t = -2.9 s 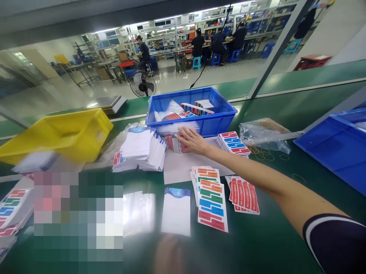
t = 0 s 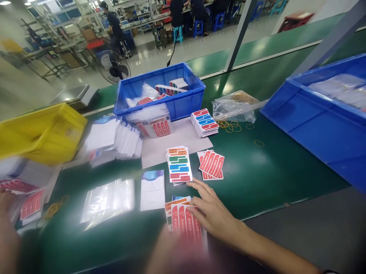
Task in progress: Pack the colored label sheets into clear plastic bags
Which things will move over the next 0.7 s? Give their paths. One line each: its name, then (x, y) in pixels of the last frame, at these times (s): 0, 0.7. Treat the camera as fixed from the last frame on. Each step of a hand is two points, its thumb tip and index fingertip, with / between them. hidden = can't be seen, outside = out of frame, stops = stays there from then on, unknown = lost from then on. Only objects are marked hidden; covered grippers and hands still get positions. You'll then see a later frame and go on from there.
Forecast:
right hand: (193, 209)/(196, 215) (184, 214)/(180, 206)

